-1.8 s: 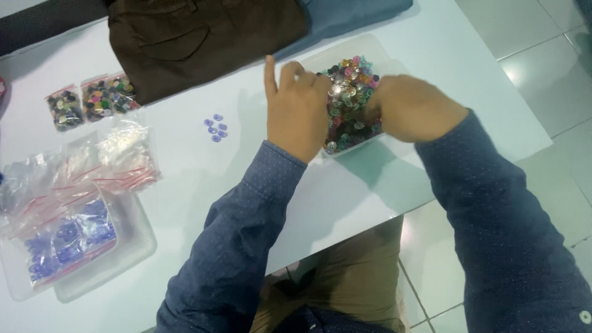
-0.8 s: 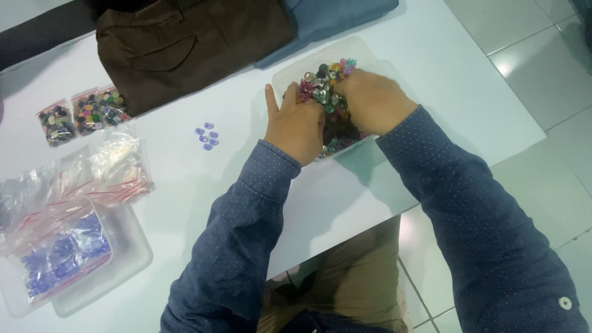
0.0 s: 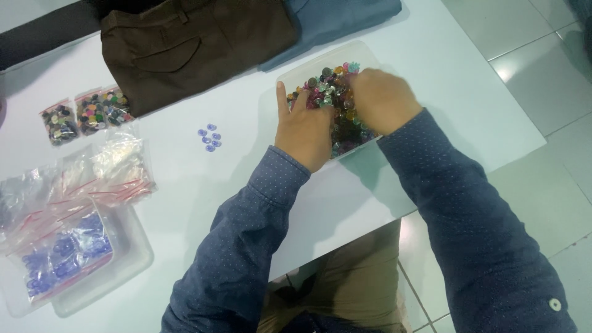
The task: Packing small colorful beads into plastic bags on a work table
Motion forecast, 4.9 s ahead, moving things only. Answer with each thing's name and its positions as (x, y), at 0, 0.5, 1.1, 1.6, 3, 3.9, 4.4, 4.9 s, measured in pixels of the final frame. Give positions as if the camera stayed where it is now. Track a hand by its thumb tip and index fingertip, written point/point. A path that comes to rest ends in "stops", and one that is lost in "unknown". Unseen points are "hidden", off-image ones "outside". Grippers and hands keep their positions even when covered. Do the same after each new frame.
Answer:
purple bead: hidden (335, 95) (302, 108) (230, 151) (222, 153) stops
left hand: (322, 135)/(327, 124) (324, 110)/(331, 104) (294, 133)/(298, 124) (220, 173)/(219, 163) (208, 164)/(204, 159) (185, 163)/(184, 154) (86, 296)/(73, 288) (50, 260)/(42, 253)
right hand: (364, 100)/(360, 96) (347, 116)/(336, 105) (302, 131)/(297, 112) (226, 166)/(215, 157) (213, 157)/(204, 153) (207, 156)/(201, 152) (122, 206)/(112, 184) (94, 198)/(98, 191)

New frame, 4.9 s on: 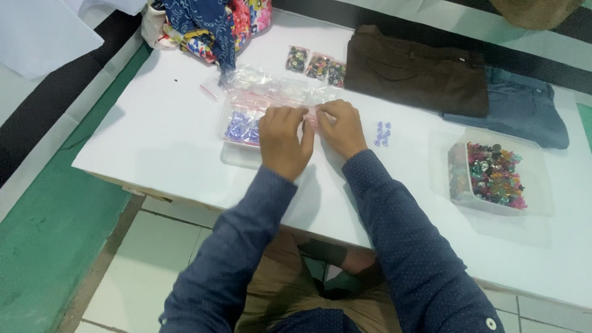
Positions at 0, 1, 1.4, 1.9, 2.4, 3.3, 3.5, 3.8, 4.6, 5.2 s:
small clear zip bag: (311, 117) (393, 90) (396, 87) (400, 87) (385, 99) (391, 104) (389, 106) (387, 108) (381, 104) (381, 96)
left hand: (305, 121)/(308, 114) (394, 103)/(394, 104) (395, 98)/(393, 102) (385, 102)/(384, 105) (385, 108)/(382, 110) (398, 119)/(399, 90) (396, 120)/(396, 91) (398, 117)/(395, 95) (394, 112)/(388, 90) (390, 102)/(383, 83)
right hand: (317, 111)/(315, 108) (396, 101)/(398, 95) (406, 93)/(397, 92) (404, 103)/(409, 104) (393, 115)/(392, 109) (405, 110)/(398, 109) (405, 111)/(397, 110) (410, 109)/(399, 104) (399, 119)/(391, 114) (420, 101)/(415, 92)

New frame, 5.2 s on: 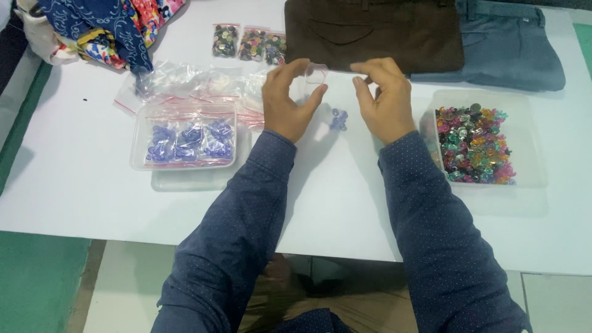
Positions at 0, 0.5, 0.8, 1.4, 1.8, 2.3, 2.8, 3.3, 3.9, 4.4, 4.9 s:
small clear zip bag: (311, 81) (313, 87) (313, 89) (311, 86) (313, 87) (310, 90) (318, 93) (313, 89) (314, 91) (311, 88) (324, 96)
purple bead: hidden hidden hidden hidden hidden hidden (334, 126) (330, 129) (326, 132) (317, 132) hidden
left hand: (323, 87)/(309, 64) (329, 91)/(313, 67) (328, 93)/(314, 67) (324, 89)/(309, 66) (327, 89)/(310, 67) (323, 91)/(308, 69) (332, 96)/(315, 72) (327, 91)/(310, 68) (328, 95)/(313, 70) (325, 91)/(308, 68) (339, 101)/(324, 74)
right hand: (358, 79)/(350, 69) (346, 117)/(331, 113) (348, 112)/(338, 106) (357, 81)/(347, 73) (343, 117)/(334, 107) (341, 110)/(334, 105) (346, 82)/(340, 73) (341, 127)/(337, 121) (331, 136)/(327, 130) (326, 134)/(319, 130) (343, 85)/(339, 75)

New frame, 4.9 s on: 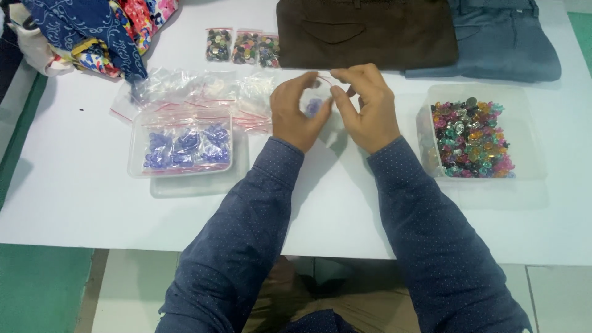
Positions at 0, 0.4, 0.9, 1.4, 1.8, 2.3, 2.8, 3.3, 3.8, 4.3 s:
small clear zip bag: (317, 96) (323, 92) (319, 102) (335, 103) (323, 95) (214, 124) (206, 132) (201, 135) (214, 142) (214, 142)
left hand: (333, 100)/(316, 74) (330, 92)/(325, 68) (318, 108)/(317, 88) (319, 102)/(320, 92) (297, 117)/(286, 88) (205, 169)/(197, 155) (215, 169)/(197, 162) (216, 182)/(200, 164) (287, 204)/(294, 192) (315, 212)/(312, 193)
right hand: (335, 85)/(331, 75) (333, 110)/(320, 77) (325, 109)/(336, 84) (329, 117)/(332, 106) (330, 106)/(337, 87) (212, 124)/(206, 108) (202, 128)/(196, 116) (221, 151)/(200, 135) (278, 121)/(292, 91) (294, 132)/(305, 109)

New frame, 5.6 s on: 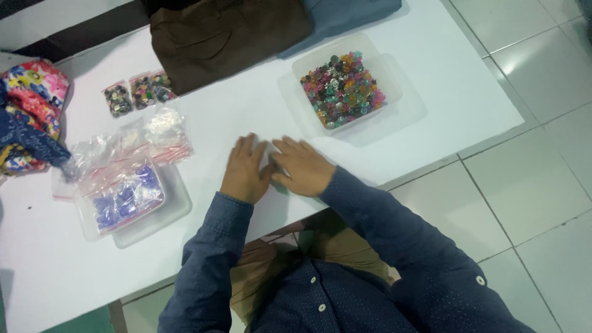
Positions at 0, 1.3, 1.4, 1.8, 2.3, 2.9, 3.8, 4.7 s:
left hand: (273, 165)/(266, 143) (303, 102)/(308, 74) (301, 102)/(303, 73) (295, 103)/(297, 76) (292, 103)/(292, 77) (294, 105)/(294, 80) (308, 105)/(311, 95) (307, 92)/(308, 86)
right hand: (271, 179)/(271, 156) (354, 91)/(348, 84) (343, 98)/(338, 88) (359, 78)/(355, 78) (349, 89)/(349, 89) (339, 90)/(343, 84) (314, 101)/(309, 101) (347, 108)/(346, 115)

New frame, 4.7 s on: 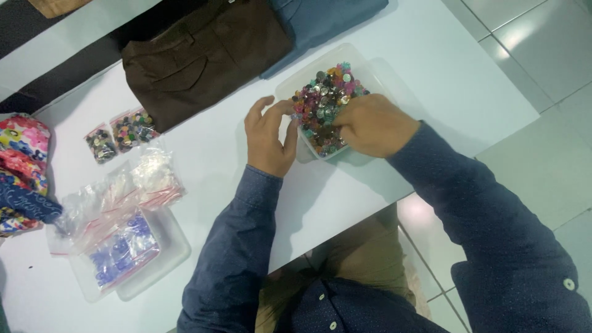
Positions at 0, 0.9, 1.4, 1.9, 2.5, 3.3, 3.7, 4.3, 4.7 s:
left hand: (293, 119)/(293, 114) (317, 113)/(314, 111) (313, 111)/(312, 114) (317, 119)/(315, 118) (311, 116)/(312, 110) (311, 126)/(312, 123) (314, 127)/(317, 112) (304, 115)/(307, 112) (302, 117)/(306, 103)
right hand: (340, 129)/(340, 135) (351, 113)/(331, 110) (328, 119)/(323, 107) (350, 91)/(347, 79) (328, 85)/(323, 83) (340, 115)/(332, 114) (343, 115)/(335, 115) (343, 101)/(336, 98) (343, 99)/(345, 95)

